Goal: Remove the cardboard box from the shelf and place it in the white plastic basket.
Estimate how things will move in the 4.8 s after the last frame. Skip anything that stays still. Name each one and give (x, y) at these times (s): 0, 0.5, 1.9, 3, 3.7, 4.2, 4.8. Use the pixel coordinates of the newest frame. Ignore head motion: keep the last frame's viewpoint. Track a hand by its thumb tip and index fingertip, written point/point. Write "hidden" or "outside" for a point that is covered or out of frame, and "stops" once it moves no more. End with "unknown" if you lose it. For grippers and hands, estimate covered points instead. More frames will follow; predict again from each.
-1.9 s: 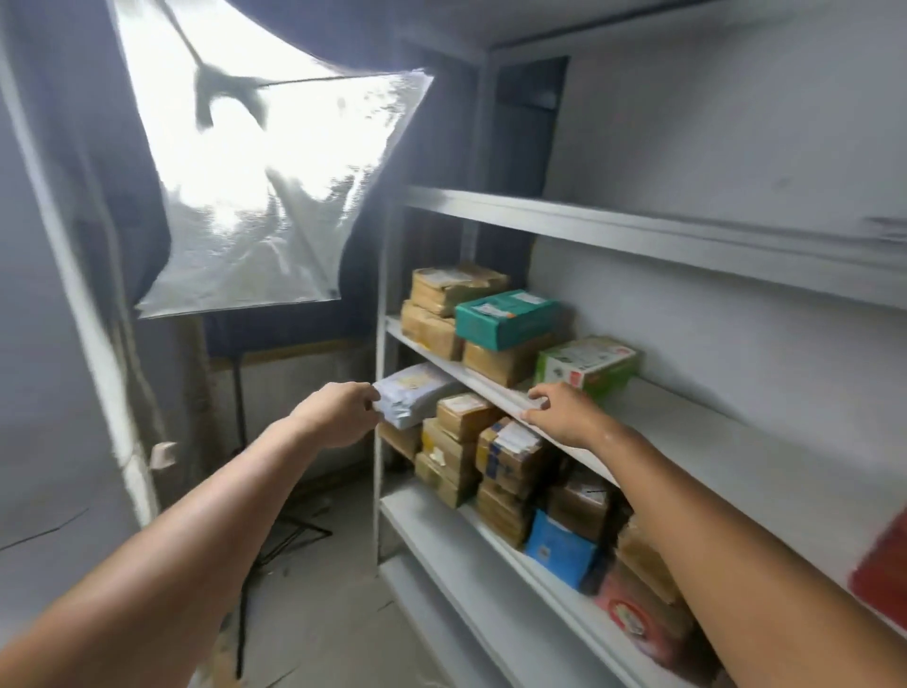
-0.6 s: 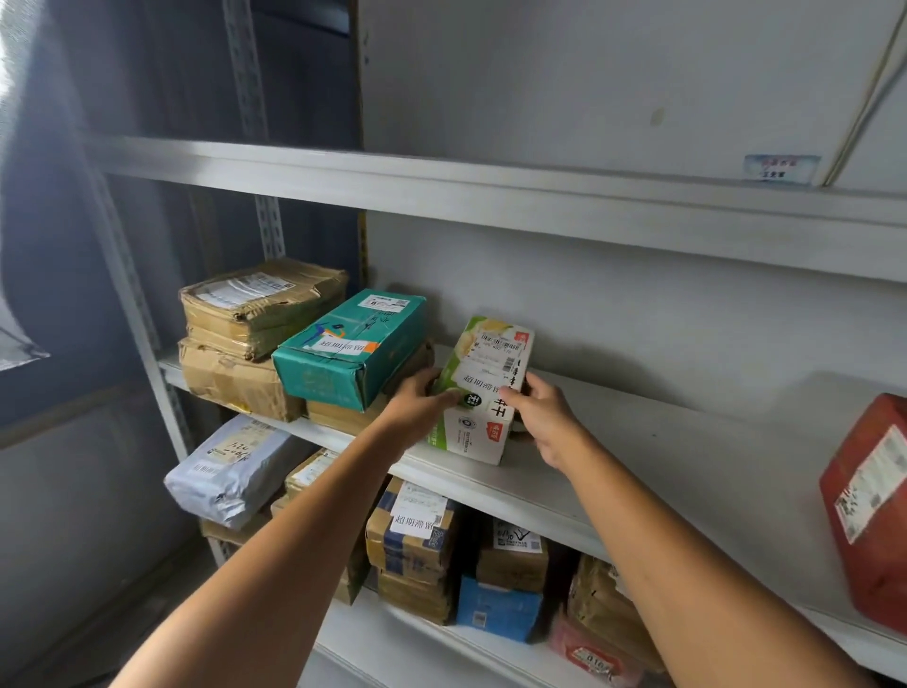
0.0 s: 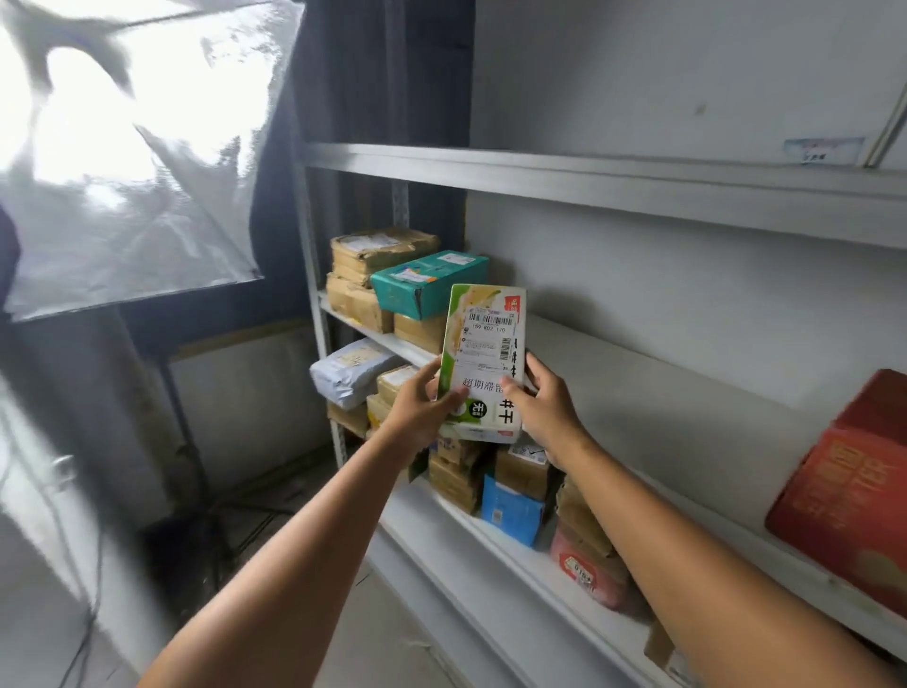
green and white printed carton: (482, 360) (240, 486) hidden hidden hidden hidden hidden
left hand: (469, 394)/(462, 366) (247, 532)/(222, 465) unknown
right hand: (501, 378)/(506, 351) (286, 493)/(291, 445) unknown

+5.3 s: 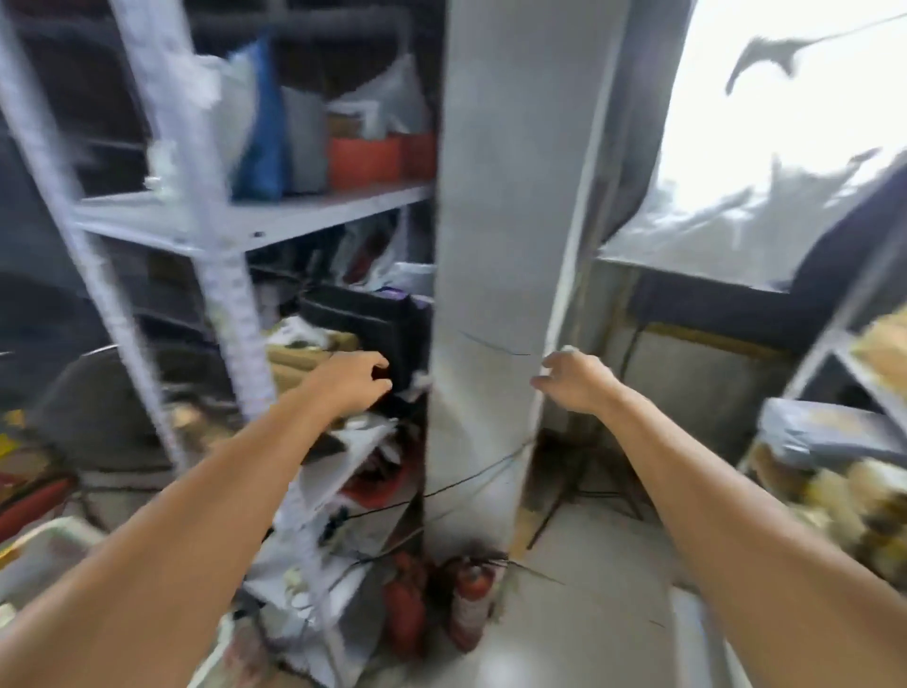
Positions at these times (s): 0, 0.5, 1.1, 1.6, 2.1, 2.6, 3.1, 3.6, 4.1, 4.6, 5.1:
teal box with white labels: hidden outside outside outside outside (686, 354) (479, 452) (291, 632) (81, 607) (66, 601) (85, 607)
left hand: (389, 380)/(385, 368) (712, 357)/(716, 347) outside outside outside (659, 377)/(647, 342) (458, 475)/(444, 438) (272, 674)/(252, 619) (67, 649)/(39, 617) (64, 636)/(36, 628) (86, 649)/(59, 642)
right hand: (530, 378)/(539, 365) outside outside outside outside (701, 378)/(721, 342) (499, 471)/(508, 429) (321, 639)/(315, 590) (111, 613)/(107, 573) (88, 595)/(85, 570) (104, 602)/(97, 588)

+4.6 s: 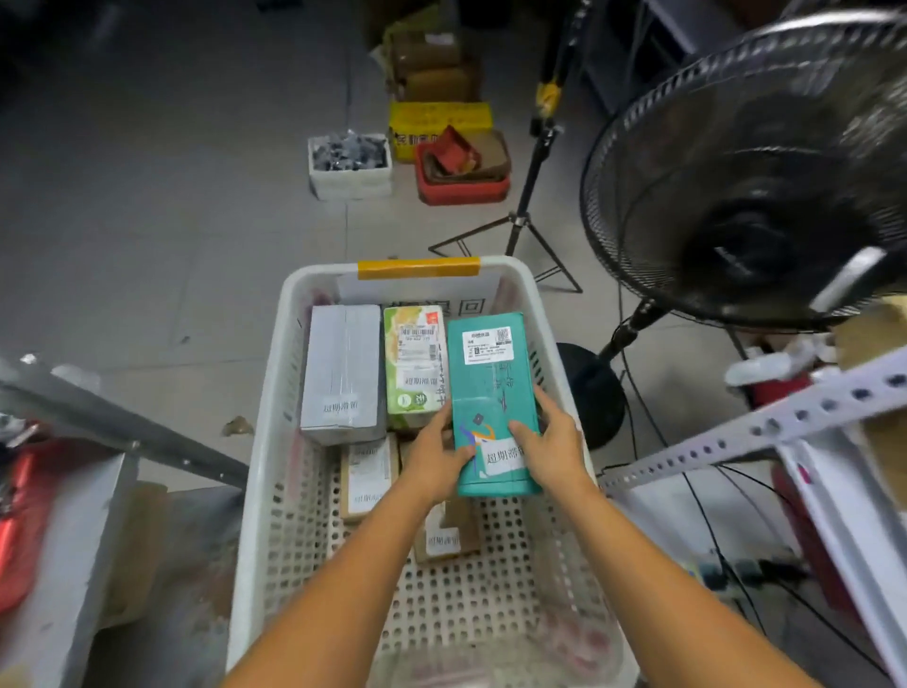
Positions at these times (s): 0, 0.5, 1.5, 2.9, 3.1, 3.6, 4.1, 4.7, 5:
teal box with white labels: (493, 403) (486, 386) (473, 390) (482, 429) stops
right hand: (515, 424)/(526, 383) (503, 404)/(504, 378) (489, 401)/(493, 387) unknown

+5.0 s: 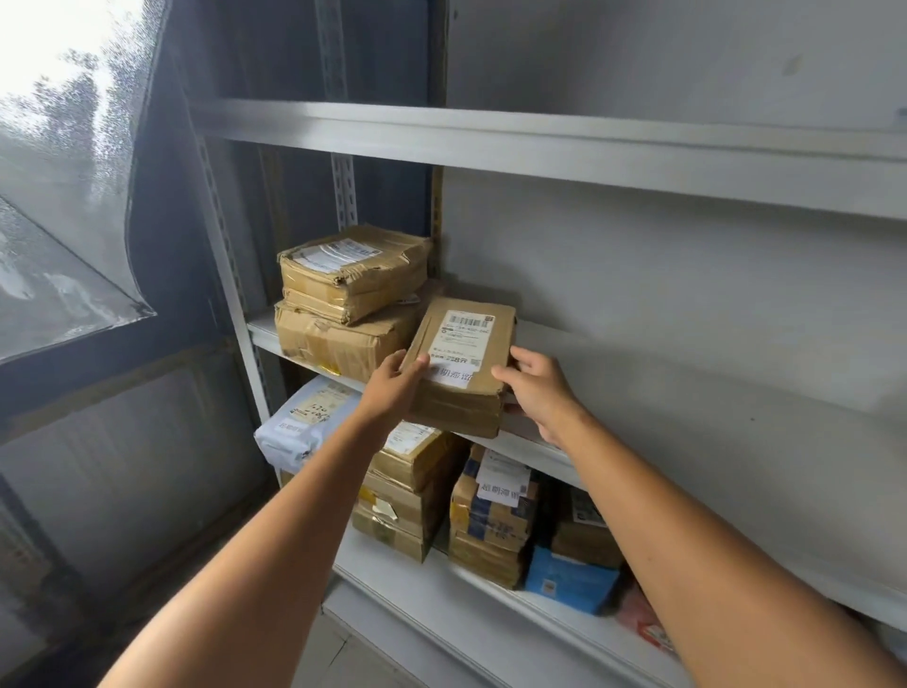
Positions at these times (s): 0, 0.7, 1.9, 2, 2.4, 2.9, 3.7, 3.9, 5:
small brown cardboard box with long white label: (461, 362) (371, 513) hidden hidden hidden hidden hidden hidden hidden
left hand: (426, 352)/(412, 357) (330, 595)/(313, 541) unknown
right hand: (494, 372)/(499, 351) (426, 541)/(412, 502) unknown

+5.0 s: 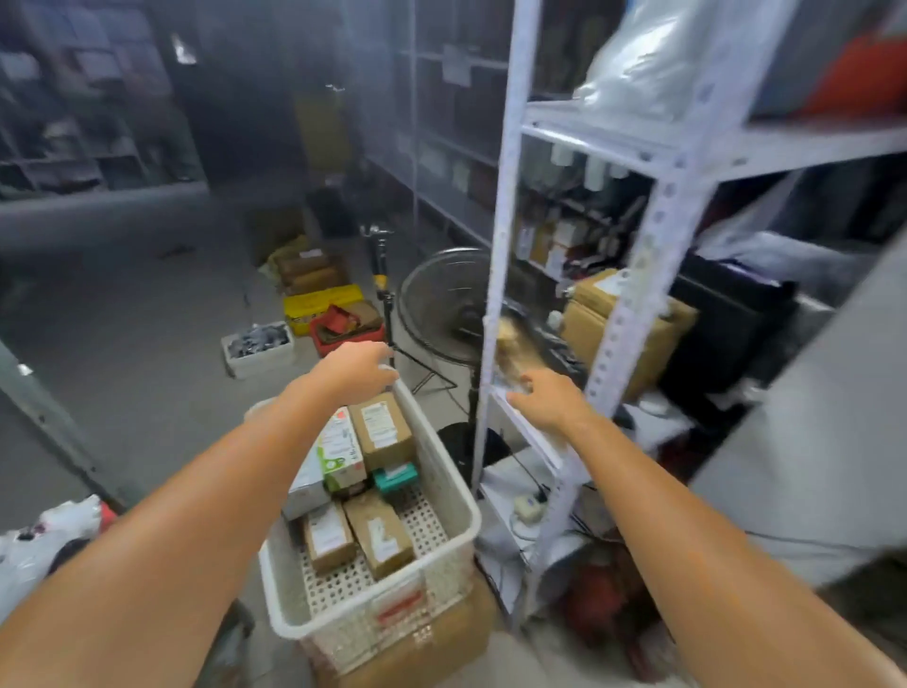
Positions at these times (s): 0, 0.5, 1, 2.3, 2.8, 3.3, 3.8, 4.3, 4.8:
worn cardboard box with yellow tape: hidden hidden hidden hidden hidden outside outside outside (579, 629)
left hand: (398, 370)/(391, 353) (812, 425)/(798, 401) outside unknown
right hand: (508, 394)/(518, 386) outside unknown

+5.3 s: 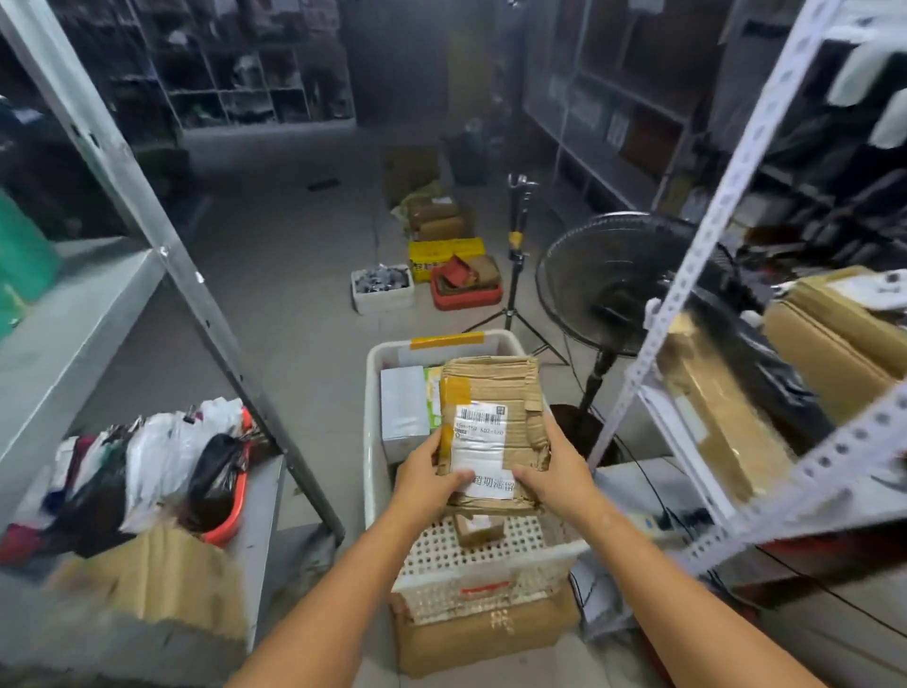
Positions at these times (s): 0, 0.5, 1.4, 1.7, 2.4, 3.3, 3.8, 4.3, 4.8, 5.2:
worn cardboard box with yellow tape: (492, 431) (424, 378) (407, 367) (404, 353) hidden hidden hidden hidden hidden hidden
left hand: (475, 474)/(457, 425) (420, 406)/(403, 381) (394, 381)/(384, 373) (412, 340)/(411, 331) (721, 354)/(706, 323) unknown
right hand: (515, 469)/(528, 407) (441, 398)/(444, 365) (436, 376)/(443, 365) (494, 338)/(506, 329) outside unknown

